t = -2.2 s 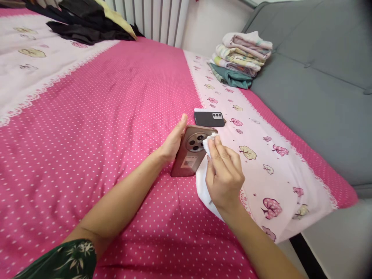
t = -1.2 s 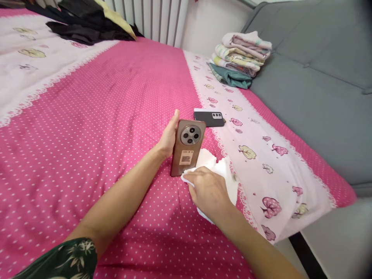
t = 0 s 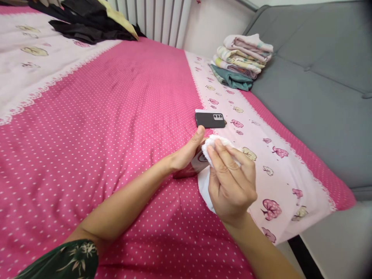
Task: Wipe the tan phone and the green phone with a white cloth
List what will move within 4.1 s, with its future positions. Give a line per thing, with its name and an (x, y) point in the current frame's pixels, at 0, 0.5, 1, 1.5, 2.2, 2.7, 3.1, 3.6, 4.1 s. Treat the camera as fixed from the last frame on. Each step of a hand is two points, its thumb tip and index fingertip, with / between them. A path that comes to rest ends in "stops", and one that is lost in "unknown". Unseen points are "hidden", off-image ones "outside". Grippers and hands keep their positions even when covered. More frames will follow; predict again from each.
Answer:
tan phone: (196, 161) (197, 145) (194, 150) (193, 150) (192, 151) (192, 146) (193, 150) (195, 152) (200, 156)
white cloth: (205, 177) (224, 171) (219, 175) (219, 176) (210, 185) (226, 170) (221, 175) (214, 185) (214, 177)
left hand: (203, 117)/(234, 153) (192, 110)/(222, 134) (184, 108)/(214, 128) (200, 118)/(212, 130) (194, 114)/(210, 131) (195, 114)/(213, 133) (192, 112)/(211, 130) (195, 114)/(215, 134) (206, 122)/(225, 142)
right hand: (214, 160)/(207, 143) (195, 167)/(180, 156) (180, 182)/(168, 177) (180, 188)/(171, 189) (222, 159)/(211, 147) (200, 164)/(193, 154) (187, 185)/(176, 183) (227, 161)/(215, 150) (229, 155)/(226, 133)

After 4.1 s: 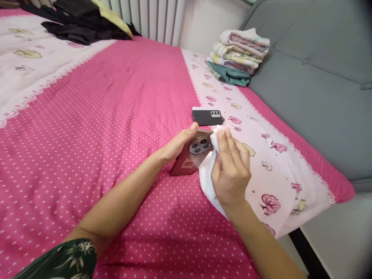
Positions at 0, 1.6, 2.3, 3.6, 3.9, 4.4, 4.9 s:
tan phone: (193, 153) hidden (185, 146) (192, 163) (194, 165) (193, 154) (190, 149)
white cloth: (208, 174) (223, 166) (221, 169) (208, 176) (208, 176) (206, 177) (203, 187)
right hand: (222, 151)/(218, 129) (196, 159)/(183, 150) (184, 172)/(179, 173) (219, 152)/(207, 137) (225, 151)/(211, 137) (221, 152)/(212, 135) (207, 161)/(197, 149)

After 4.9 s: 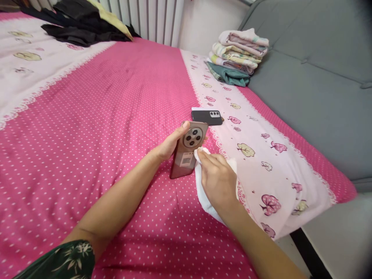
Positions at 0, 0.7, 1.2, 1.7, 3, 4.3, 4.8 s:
tan phone: (188, 150) (187, 150) (193, 161) hidden (188, 148) stops
white cloth: (202, 188) (201, 186) (204, 174) (225, 172) (215, 171) stops
left hand: (185, 117)/(206, 133) (181, 113)/(206, 132) (199, 128)/(227, 149) unknown
right hand: (206, 162)/(195, 150) (210, 168)/(196, 162) (214, 153)/(208, 136) (192, 164)/(178, 153) (181, 189)/(171, 191) stops

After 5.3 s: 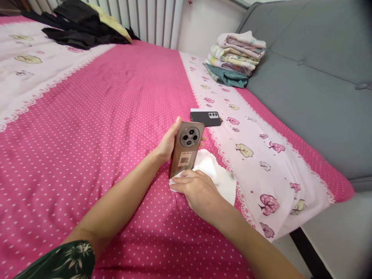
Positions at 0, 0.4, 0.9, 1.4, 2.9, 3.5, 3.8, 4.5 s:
white cloth: (214, 170) (214, 170) (214, 170) (214, 170) (224, 174) (217, 172) (215, 172) (223, 168)
right hand: (180, 188)/(171, 192) (180, 189)/(170, 191) (180, 189)/(171, 191) (180, 189)/(170, 192) (192, 164)/(177, 156) (182, 174)/(171, 170) (179, 186)/(170, 185) (193, 166)/(183, 160)

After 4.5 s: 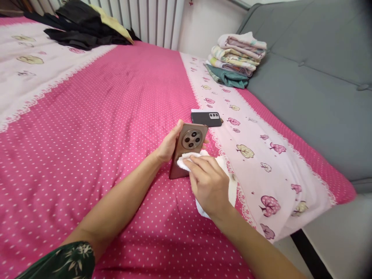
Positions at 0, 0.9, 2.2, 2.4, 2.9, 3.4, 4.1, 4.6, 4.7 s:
white cloth: (224, 169) (200, 185) (192, 157) (190, 156) (222, 172) (217, 174) stops
right hand: (194, 166)/(183, 161) (207, 159)/(194, 153) (197, 167)/(184, 164) (197, 165)/(183, 160) (191, 170)/(179, 165) (182, 184)/(174, 184) stops

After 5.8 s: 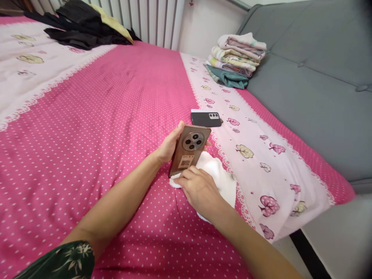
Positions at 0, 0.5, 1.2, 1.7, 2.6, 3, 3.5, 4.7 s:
white cloth: (217, 174) (217, 174) (217, 174) (220, 173) (217, 173) (219, 166) (224, 172) (225, 171)
right hand: (181, 184)/(175, 185) (181, 184)/(174, 185) (181, 185)/(174, 184) (184, 172)/(173, 168) (182, 183)/(174, 184) (191, 168)/(178, 163) (192, 167)/(181, 163) (196, 164)/(183, 158)

